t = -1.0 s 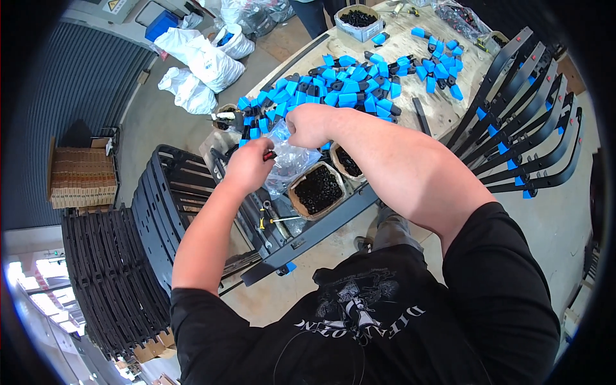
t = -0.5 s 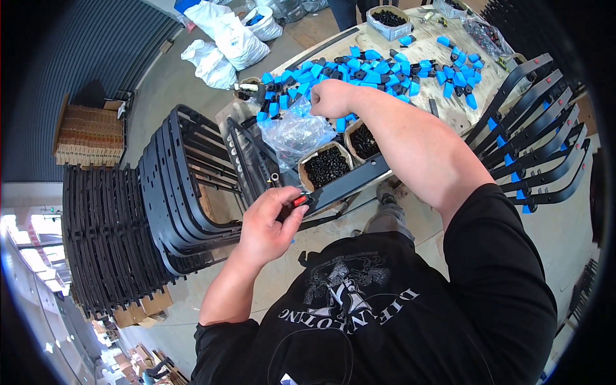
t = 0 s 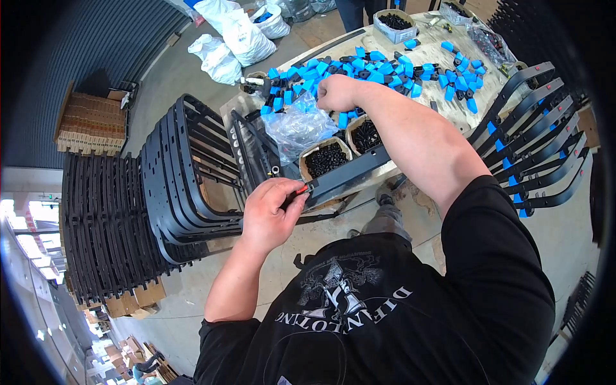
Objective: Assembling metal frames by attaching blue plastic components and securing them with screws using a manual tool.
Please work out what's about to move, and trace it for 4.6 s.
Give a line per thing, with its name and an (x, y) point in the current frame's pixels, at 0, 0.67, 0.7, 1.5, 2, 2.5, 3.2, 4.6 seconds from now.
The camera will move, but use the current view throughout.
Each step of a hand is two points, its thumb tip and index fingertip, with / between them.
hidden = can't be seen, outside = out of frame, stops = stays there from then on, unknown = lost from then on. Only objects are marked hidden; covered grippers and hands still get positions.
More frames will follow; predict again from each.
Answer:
black metal frame with blue fittings: (339, 179) (339, 179) (339, 179) (339, 179) (339, 179) (339, 179) (330, 204) (577, 229)
small red and black plastic clip: (300, 191) (304, 186) (304, 186) (295, 190) (304, 187) (310, 187) (315, 201) (315, 201)
left hand: (303, 198)/(299, 188) (305, 197)/(303, 184) (306, 198)/(304, 184) (297, 200)/(291, 187) (303, 198)/(301, 185) (305, 207)/(304, 180) (271, 221)/(261, 218) (541, 254)/(540, 254)
right hand: (321, 109)/(324, 103) (322, 109)/(327, 103) (323, 110)/(327, 103) (323, 110)/(327, 102) (322, 111)/(327, 103) (321, 112)/(327, 105) (325, 138)/(333, 133) unknown

